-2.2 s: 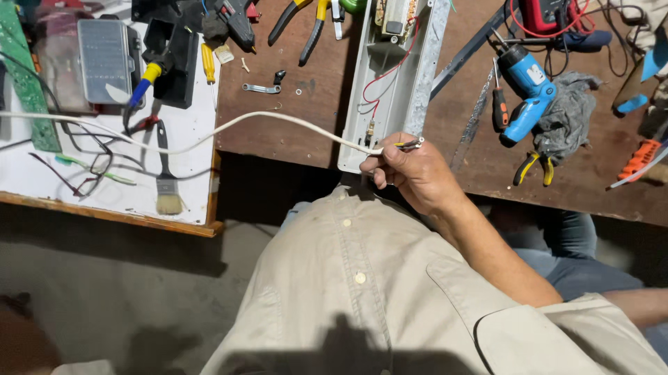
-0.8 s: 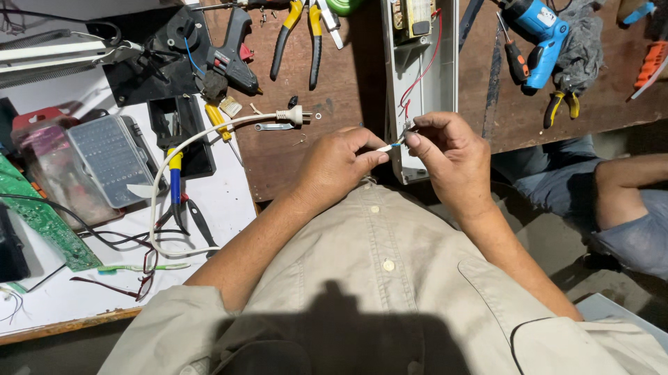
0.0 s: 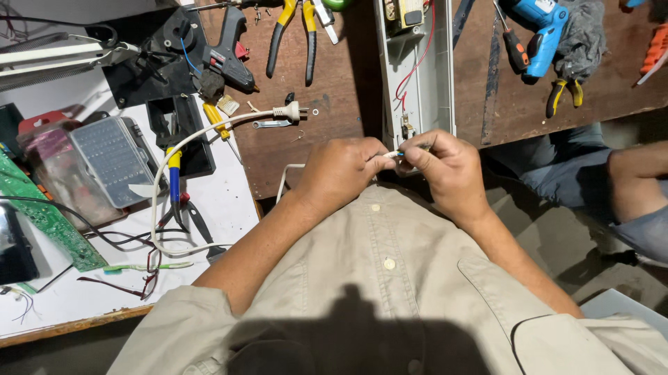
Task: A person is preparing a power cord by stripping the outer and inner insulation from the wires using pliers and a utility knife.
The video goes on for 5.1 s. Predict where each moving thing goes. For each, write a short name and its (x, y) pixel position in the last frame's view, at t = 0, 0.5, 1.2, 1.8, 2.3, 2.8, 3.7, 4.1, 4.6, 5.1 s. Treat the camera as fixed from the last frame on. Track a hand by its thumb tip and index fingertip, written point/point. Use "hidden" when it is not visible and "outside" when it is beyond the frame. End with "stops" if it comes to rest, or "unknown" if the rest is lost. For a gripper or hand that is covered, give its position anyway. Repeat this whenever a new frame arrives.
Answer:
white power cord with plug: (157, 246) (159, 247) (151, 257) (137, 262) (141, 257) (136, 261) (189, 256) (217, 248) stops
left hand: (390, 158)/(388, 157) (393, 169)/(402, 173) (387, 167)/(385, 181) (372, 199)/(360, 206) (355, 176)/(353, 187) (342, 173)/(343, 179) (317, 153)/(327, 132) (315, 264)/(301, 254) (288, 317)/(293, 317) outside
right hand: (403, 153)/(403, 148) (396, 171)/(399, 161) (395, 157)/(402, 152) (388, 187)/(399, 191) (370, 173)/(376, 166) (390, 148)/(390, 153) (441, 141)/(437, 141) (420, 148)/(418, 149) (346, 204)/(352, 207) (170, 334)/(186, 325)

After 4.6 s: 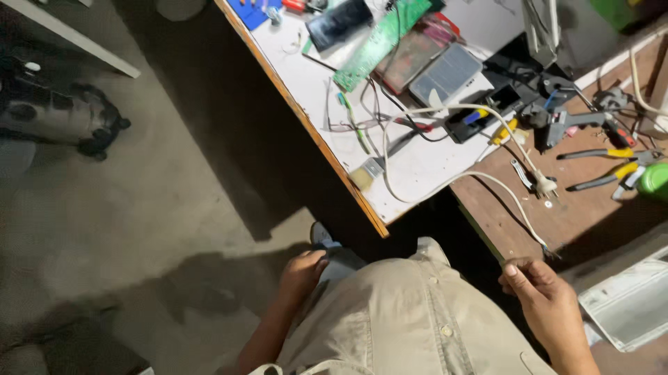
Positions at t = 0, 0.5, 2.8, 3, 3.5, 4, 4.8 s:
left hand: (328, 260)/(320, 266) (216, 213)/(219, 212) outside outside outside outside (224, 17)/(229, 15)
right hand: (509, 267)/(504, 273) (335, 163)/(338, 172) outside outside outside outside (232, 34)/(238, 35)

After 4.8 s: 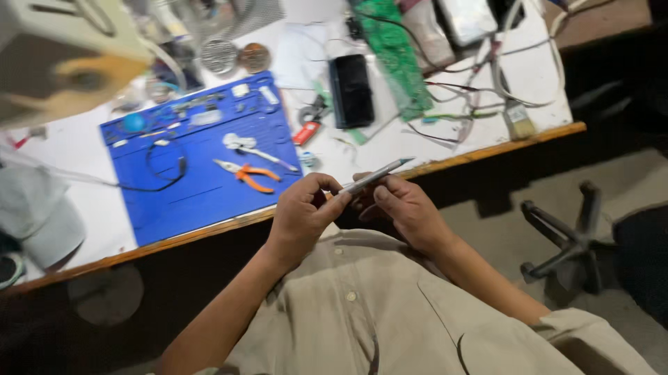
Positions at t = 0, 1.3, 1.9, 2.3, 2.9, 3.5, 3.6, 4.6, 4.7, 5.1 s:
white power cord with plug: (508, 96) (508, 96) (461, 96) (452, 97) (454, 96) (460, 93) stops
silver pen-style utility knife: (374, 176) outside outside outside (623, 22) (614, 32) (620, 27) (618, 30) (616, 28) (611, 32)
left hand: (348, 195)/(341, 190) outside (580, 28)/(580, 18) (564, 36)/(568, 38) (568, 31)/(567, 35) (573, 26)/(571, 32) (575, 24)/(572, 31) stops
right hand: (375, 190)/(361, 189) outside outside (666, 37)/(661, 37) (595, 27)/(596, 24) (585, 33)/(590, 28) (593, 29)/(597, 25) (591, 30)/(595, 25) (589, 30)/(593, 24) (582, 35)/(587, 29)

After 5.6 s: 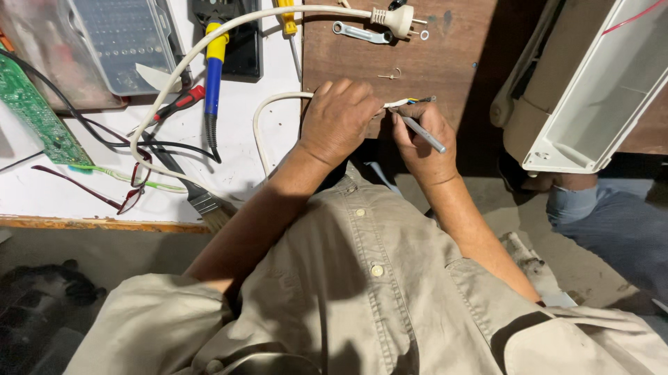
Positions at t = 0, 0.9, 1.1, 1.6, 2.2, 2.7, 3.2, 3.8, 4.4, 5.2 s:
silver pen-style utility knife: (421, 131) (430, 122) (434, 117) (440, 117) (445, 118) (447, 120) (439, 120) (437, 123) (441, 124) (482, 90)
left hand: (373, 106)/(370, 115) (374, 106)/(370, 115) (386, 104)/(374, 114) (385, 94)/(373, 110) (383, 98)/(374, 111) (388, 101)/(374, 112) (381, 96)/(391, 97) (377, 96)/(391, 97) (396, 104)/(373, 110) (389, 107)/(377, 104)
right hand: (393, 113)/(404, 111) (406, 115)/(417, 110) (408, 111)/(417, 107) (409, 110)/(417, 108) (417, 109)/(424, 108) (418, 109)/(424, 111) (409, 109)/(416, 114) (409, 111)/(418, 112) (417, 110)/(426, 111) (452, 79)/(445, 98)

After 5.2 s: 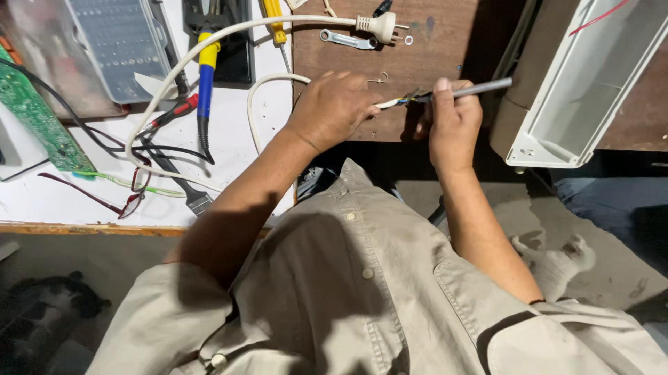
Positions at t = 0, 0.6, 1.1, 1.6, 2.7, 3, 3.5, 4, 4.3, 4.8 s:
white power cord with plug: (137, 162) (150, 190) (206, 246) (264, 309) (255, 310) (243, 289) (229, 276) (228, 270) (238, 290) (237, 296)
silver pen-style utility knife: (468, 91) (455, 15) stops
left hand: (381, 110)/(369, 108) (411, 165)/(408, 158) (457, 220)/(455, 218) (491, 266)/(479, 258) (475, 306)/(473, 295) (452, 289)/(444, 288) (436, 269)/(430, 282) (421, 253)/(421, 256) (438, 257)/(430, 257) (473, 291)/(462, 273)
right hand: (440, 82)/(435, 100) (433, 135)/(425, 151) (462, 190)/(450, 182) (492, 270)/(482, 261) (473, 297)/(478, 300) (461, 291)/(468, 292) (457, 289)/(466, 292) (459, 293)/(472, 298) (472, 315)/(467, 309) (467, 274)/(460, 271)

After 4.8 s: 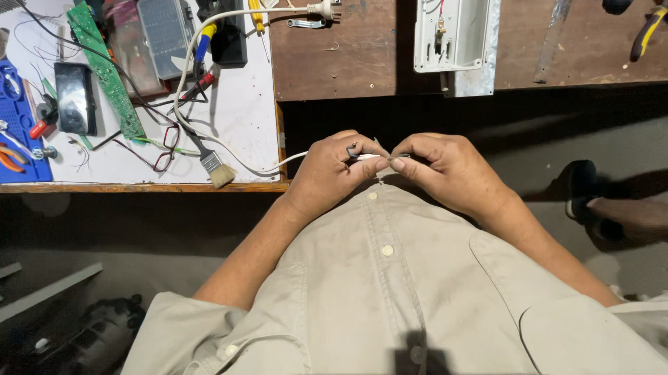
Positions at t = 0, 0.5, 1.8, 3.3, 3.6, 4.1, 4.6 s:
white power cord with plug: (189, 129) (193, 130) (211, 118) outside (214, 114) (176, 125) (160, 127)
small yellow-and-black cutting pliers: (650, 29) (650, 29) (650, 29) (568, 111) (461, 147) (390, 173) (370, 186)
left hand: (393, 165)/(385, 155) (385, 140)/(373, 161) (398, 170)/(383, 172) (354, 141)/(355, 155) (376, 147)/(376, 143) (374, 156)/(372, 154) (343, 168)/(345, 174)
right hand: (393, 159)/(391, 162) (390, 154)/(391, 153) (386, 150)/(382, 146) (574, 105)/(573, 100) (453, 157)/(447, 139) (376, 182)/(388, 155) (352, 193)/(359, 202)

